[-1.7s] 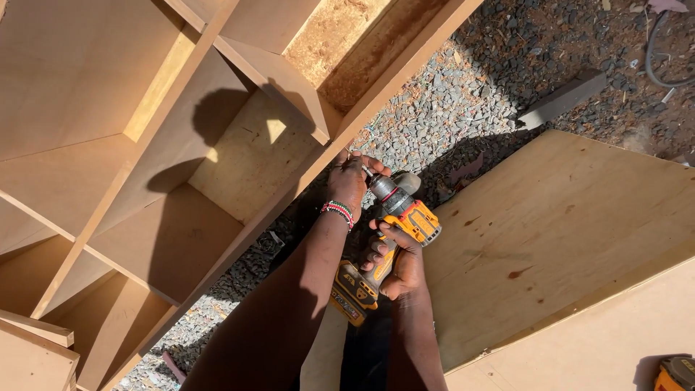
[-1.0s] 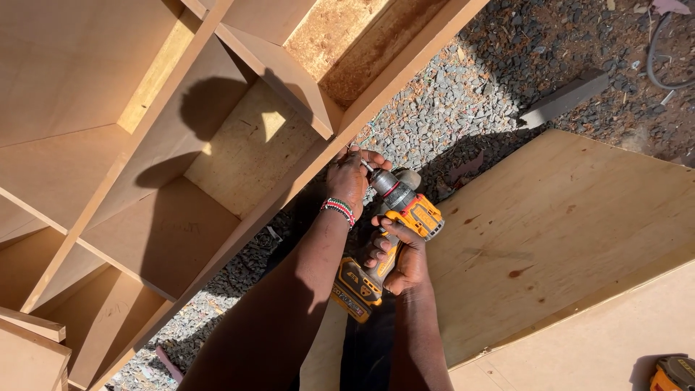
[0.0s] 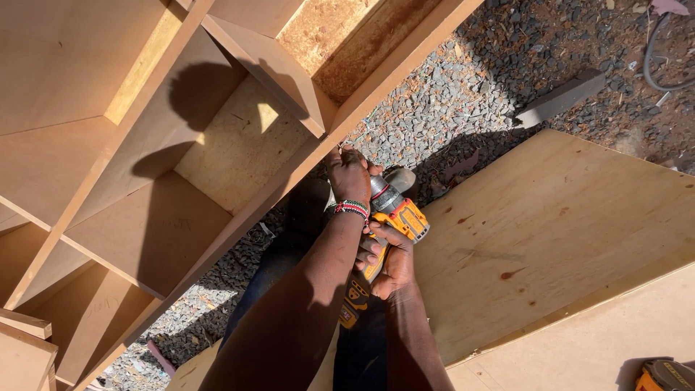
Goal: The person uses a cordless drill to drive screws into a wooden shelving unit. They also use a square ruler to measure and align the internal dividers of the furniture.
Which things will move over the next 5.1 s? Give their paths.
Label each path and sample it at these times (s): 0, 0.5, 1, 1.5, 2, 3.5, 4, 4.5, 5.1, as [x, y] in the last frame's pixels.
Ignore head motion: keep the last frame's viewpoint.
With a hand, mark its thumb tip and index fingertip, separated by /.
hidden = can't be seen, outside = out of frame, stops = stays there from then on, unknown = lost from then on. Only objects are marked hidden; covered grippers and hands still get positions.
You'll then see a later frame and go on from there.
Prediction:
orange cordless drill: [393, 220] [394, 221] [395, 222] [392, 222] [390, 222] [383, 220] [392, 209] [393, 204] [389, 203]
left hand: [348, 149]/[351, 142] [349, 148]/[354, 141] [356, 153]/[358, 144] [352, 153]/[351, 143] [352, 154]/[352, 142] [328, 136]/[322, 153] [317, 151]/[317, 157] [323, 127]/[321, 157] [324, 128]/[318, 158]

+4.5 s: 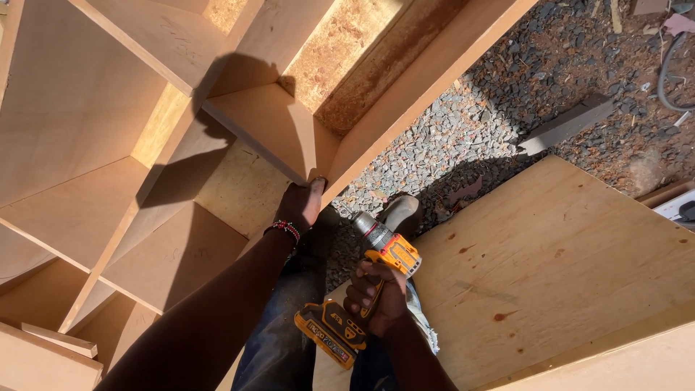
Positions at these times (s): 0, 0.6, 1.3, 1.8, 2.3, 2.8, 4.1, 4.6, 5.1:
orange cordless drill: [384, 255] [381, 253] [378, 249] [377, 247] [377, 247] [374, 246] outside outside outside
left hand: [321, 177]/[321, 203] [321, 179]/[317, 206] [323, 171]/[323, 206] [321, 179]/[316, 206] [324, 209]/[319, 182] [325, 205]/[319, 183] [304, 232]/[312, 221] [329, 277]/[352, 261] [490, 183]/[441, 252]
right hand: [363, 267]/[364, 276] [361, 263]/[359, 272] [357, 259]/[355, 268] [355, 258]/[353, 267] [354, 256]/[349, 265] [349, 257]/[339, 260] outside unknown

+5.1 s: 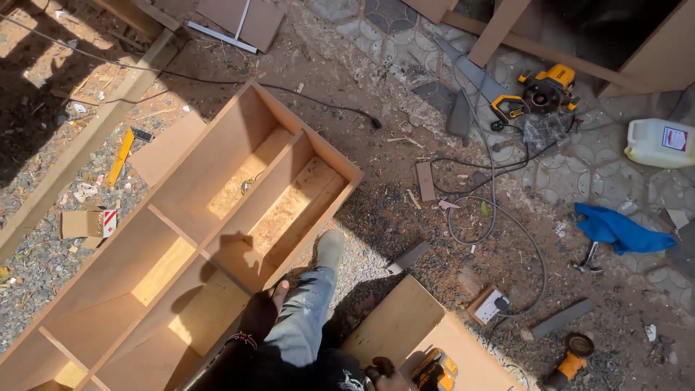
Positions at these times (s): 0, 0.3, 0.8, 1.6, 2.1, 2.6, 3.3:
left hand: [287, 282]/[277, 312] [258, 255]/[257, 281] [322, 143]/[327, 150] [343, 26]/[377, 24] [317, 24]/[348, 4] [255, 127]/[254, 128] [188, 222]/[183, 233]

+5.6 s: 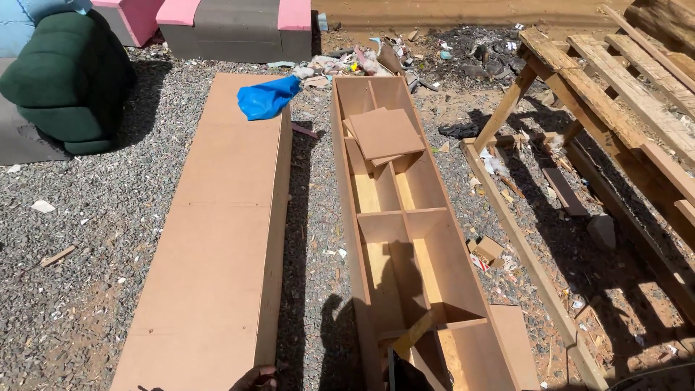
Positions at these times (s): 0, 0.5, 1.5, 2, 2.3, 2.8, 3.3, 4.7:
yellow square ruler with black handle: [412, 336] [353, 225] [342, 46] [357, 42] [371, 58] [361, 90] [355, 89] [355, 91]
left hand: [263, 368]/[278, 362] [339, 232]/[336, 240] [321, 65]/[327, 73] [302, 35]/[303, 43] [322, 26]/[323, 30] [329, 55]/[328, 57] [328, 75]/[329, 79] [320, 84]/[329, 87]
right hand: [375, 386]/[373, 386] [325, 251]/[324, 253] [321, 56]/[319, 60] [337, 59]/[336, 59] [345, 68]/[346, 69] [336, 96]/[341, 96] [335, 91]/[336, 95] [330, 95]/[333, 96]

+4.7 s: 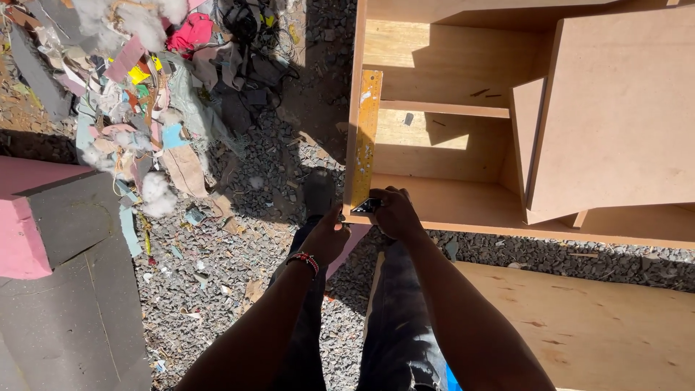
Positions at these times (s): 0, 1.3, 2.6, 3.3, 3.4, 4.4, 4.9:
yellow square ruler with black handle: [366, 141] [367, 143] [366, 143] [366, 176] [366, 202] hidden hidden
stack of square MDF boards: [617, 114] [617, 114] [617, 114] [617, 114] [617, 114] [579, 121] [416, 112]
left hand: [343, 235]/[347, 210] [350, 233]/[343, 208] [351, 234]/[343, 210] [337, 259]/[336, 259] [341, 258]/[344, 244] [570, 134]/[503, 145] [402, 117]/[341, 129]
right hand: [375, 210]/[368, 198] [378, 213]/[366, 195] [375, 209]/[364, 200] [371, 246]/[364, 240] [379, 275]/[365, 258] unknown

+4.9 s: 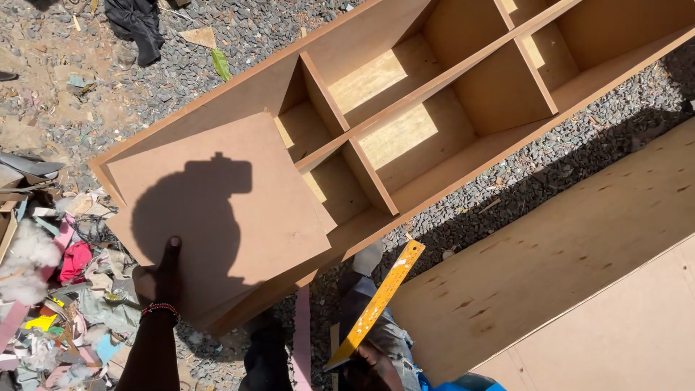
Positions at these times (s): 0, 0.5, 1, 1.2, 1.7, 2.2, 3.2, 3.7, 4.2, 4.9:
yellow square ruler with black handle: hidden [373, 297] [365, 282] [398, 264] [478, 188] [453, 175] [449, 175] [395, 167] [355, 201] [406, 229]
left hand: [182, 235]/[157, 268] [171, 242]/[153, 259] [349, 294]/[360, 261] [382, 286]/[409, 267] [454, 229]/[456, 220] [390, 254]/[375, 229] [394, 261]/[376, 231] [375, 167]/[390, 162] [344, 166]/[353, 180] [411, 179]/[409, 190]

